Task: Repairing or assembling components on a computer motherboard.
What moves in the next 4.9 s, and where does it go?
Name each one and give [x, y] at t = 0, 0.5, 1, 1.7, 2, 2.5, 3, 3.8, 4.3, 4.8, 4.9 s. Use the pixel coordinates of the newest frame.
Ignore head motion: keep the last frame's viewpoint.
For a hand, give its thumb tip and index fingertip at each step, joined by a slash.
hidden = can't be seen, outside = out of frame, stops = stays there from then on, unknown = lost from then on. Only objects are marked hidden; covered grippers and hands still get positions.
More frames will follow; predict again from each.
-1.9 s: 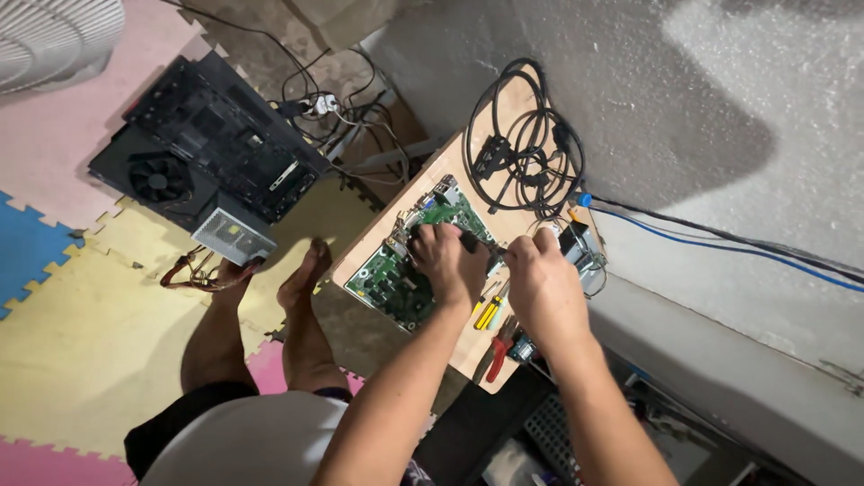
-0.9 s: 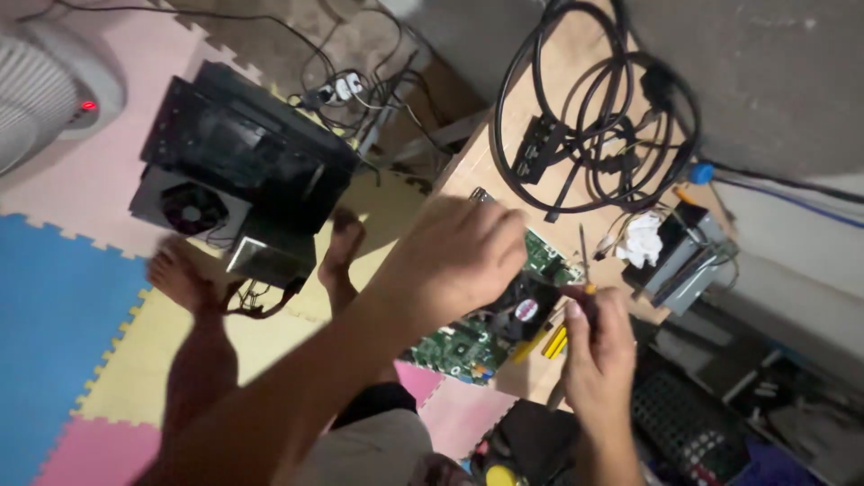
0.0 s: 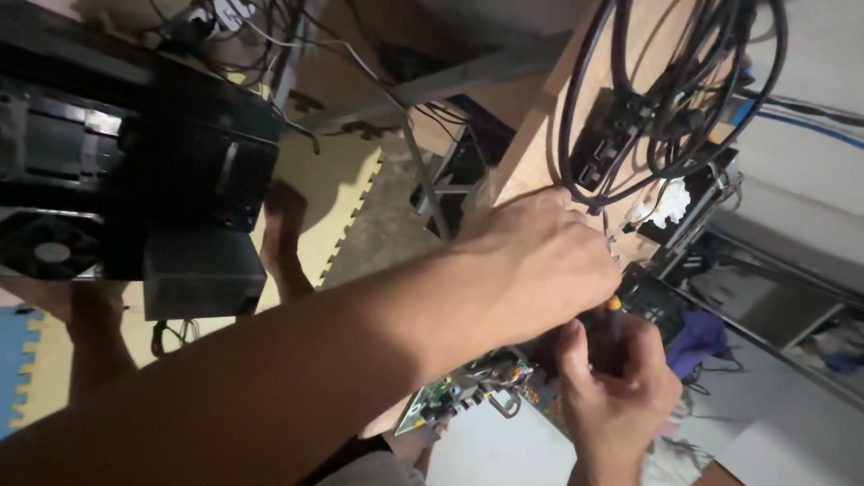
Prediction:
green motherboard with CPU cooler: [473, 367] [472, 376] [510, 355] [569, 322] [553, 326] [570, 349] [561, 353] [523, 328] [530, 330] [527, 319] [528, 319]
black and orange screwdriver: [614, 302] [609, 324] [632, 312] [611, 298] [604, 293] [592, 286] [654, 371] [629, 368] [624, 334] [649, 367] [644, 358]
left hand: [574, 286]/[567, 280] [549, 283]/[545, 283] [553, 293]/[548, 285] [583, 329]/[576, 316] [549, 317]/[551, 304] [561, 331]/[570, 322] [553, 316]/[584, 294] [537, 285]/[568, 284] [555, 284]/[564, 289] [545, 282]/[556, 282] [544, 281]/[551, 284]
right hand: [575, 324]/[600, 331] [576, 322]/[600, 327] [587, 318]/[609, 336] [574, 324]/[589, 304] [563, 321]/[574, 289] [595, 325]/[594, 286] [675, 410]/[680, 384] [655, 410]/[652, 378] [663, 372]/[654, 349] [672, 409]/[671, 377] [670, 396]/[670, 365]

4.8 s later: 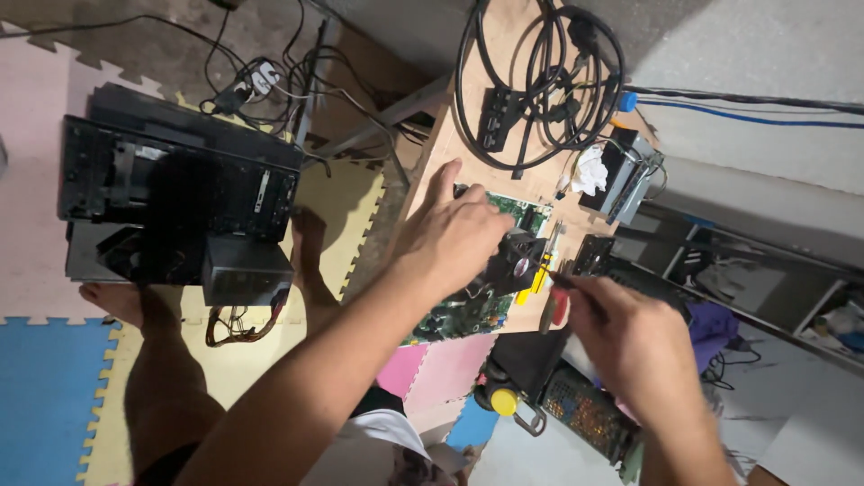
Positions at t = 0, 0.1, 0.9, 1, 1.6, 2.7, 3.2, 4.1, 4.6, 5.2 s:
black and orange screwdriver: [553, 275] [553, 272] [553, 271] [560, 273] [559, 279] [551, 281] [555, 281] [547, 278] [551, 280] [618, 248]
left hand: [486, 236]/[498, 237] [485, 235]/[494, 238] [487, 240]/[486, 247] [479, 236]/[487, 247] [477, 230]/[478, 245] [484, 243]/[488, 252] [488, 243]/[491, 252] [485, 243]/[489, 250] [484, 238]/[494, 244] [486, 240]/[490, 241]
right hand: [570, 301]/[572, 283] [573, 296]/[574, 276] [573, 295]/[573, 278] [586, 290]/[585, 277] [585, 296]/[587, 287] [570, 306]/[568, 282] [575, 309]/[579, 287] [580, 313]/[561, 275] [582, 321]/[562, 286] [618, 261]/[625, 244]

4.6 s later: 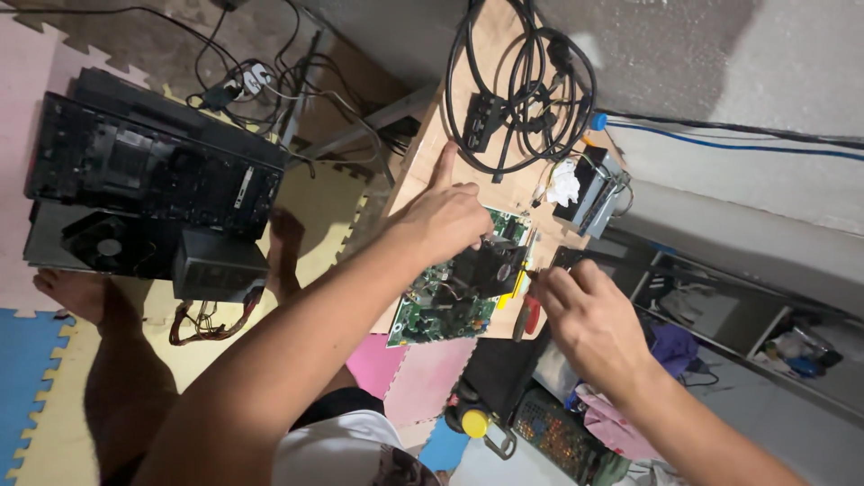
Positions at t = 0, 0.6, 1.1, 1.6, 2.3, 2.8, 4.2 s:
green motherboard with CPU cooler: [462, 275] [469, 272] [506, 292] [517, 315] [530, 346] [514, 338] [537, 347]
black and orange screwdriver: [529, 273] [596, 245] [574, 215] [674, 272] stops
left hand: [466, 239]/[475, 245] [468, 240]/[472, 241] [487, 286]/[498, 273] [511, 304]/[515, 288] [578, 366]/[603, 288] [568, 362]/[533, 263] [557, 354]/[537, 289]
right hand: [557, 315]/[539, 282] [590, 259]/[596, 244] [542, 226]/[545, 206] [496, 321]/[544, 269] [517, 324]/[517, 263] [513, 318]/[510, 259] [544, 310]/[556, 301]

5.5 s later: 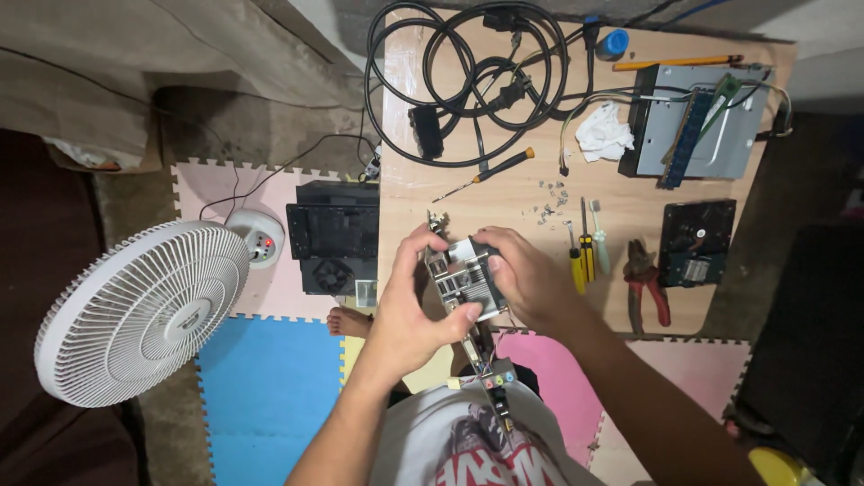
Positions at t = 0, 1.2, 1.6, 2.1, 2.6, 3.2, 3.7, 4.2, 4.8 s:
green motherboard with CPU cooler: [467, 311] [456, 308] [455, 312] [455, 317] [453, 320] stops
left hand: [476, 313]/[443, 245] [463, 314]/[433, 252] [461, 317]/[434, 256] [465, 317]/[432, 255] [460, 309]/[426, 249] [462, 330]/[433, 257] [458, 327]/[432, 259] [461, 329]/[433, 261] [460, 335]/[431, 265]
right hand: [495, 261]/[482, 237] [490, 264]/[480, 242] [489, 276]/[489, 266] [487, 275]/[483, 261] [479, 276]/[480, 262] [482, 289]/[481, 277] stops

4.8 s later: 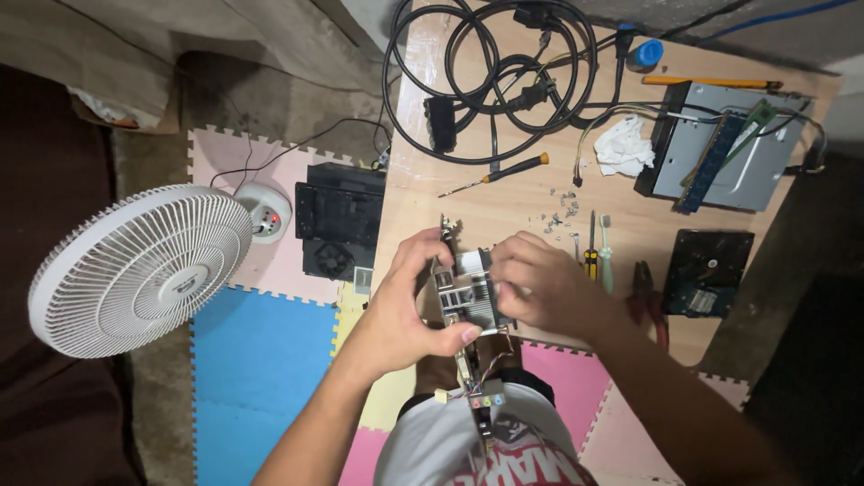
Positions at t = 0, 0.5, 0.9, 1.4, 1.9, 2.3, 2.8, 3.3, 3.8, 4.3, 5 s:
green motherboard with CPU cooler: [463, 324] [462, 322] [462, 314] [463, 335] [455, 321] [449, 309] [452, 291] [433, 290] [434, 284] [420, 243] [434, 258]
left hand: [471, 338]/[448, 263] [472, 341]/[450, 259] [472, 305]/[402, 233] [575, 365]/[535, 311] [543, 361]/[536, 337] [498, 327]/[481, 305] [483, 282]/[482, 269] [480, 279]/[482, 259] [473, 278]/[484, 274] [446, 284]/[447, 269] [472, 293]/[461, 275]
right hand: [501, 290]/[496, 279] [501, 296]/[497, 282] [494, 272]/[487, 243] [497, 282]/[493, 256] [507, 288]/[504, 268] [501, 278]/[501, 260] [494, 268]/[497, 239] [488, 268]/[484, 252] [498, 259]/[491, 250] [499, 248]/[483, 240] [488, 262]/[494, 243]

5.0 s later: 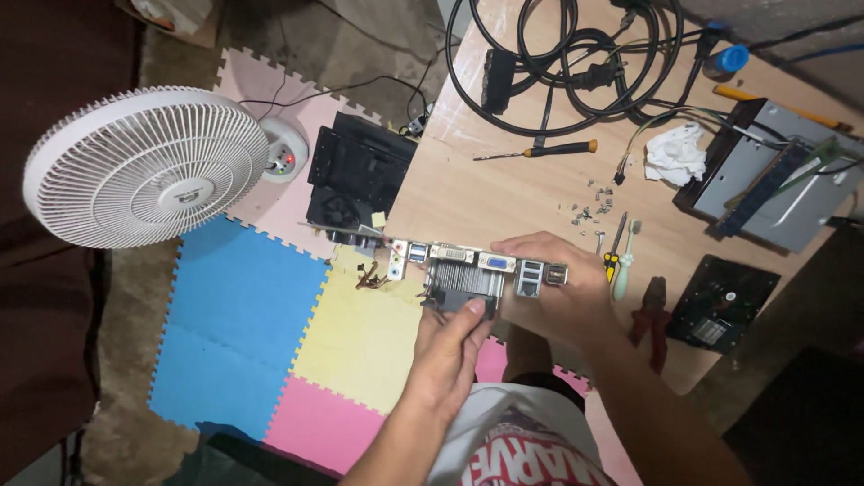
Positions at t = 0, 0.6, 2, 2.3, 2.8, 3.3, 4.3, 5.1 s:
green motherboard with CPU cooler: [443, 259] [435, 269] [439, 254] [441, 252] [447, 251] [419, 266] [457, 236] [463, 234]
left hand: [477, 303]/[467, 280] [482, 310]/[483, 289] [483, 290]/[464, 264] [484, 286]/[465, 266] [490, 290]/[464, 264] [501, 311]/[465, 292] [478, 304]/[456, 284] [514, 283]/[497, 214]
right hand: [502, 274]/[513, 257] [512, 272]/[512, 256] [515, 316]/[504, 294] [519, 308]/[510, 296] [508, 299]/[517, 278] [492, 283]/[491, 265] [548, 231]/[552, 223] [620, 290]/[636, 281]

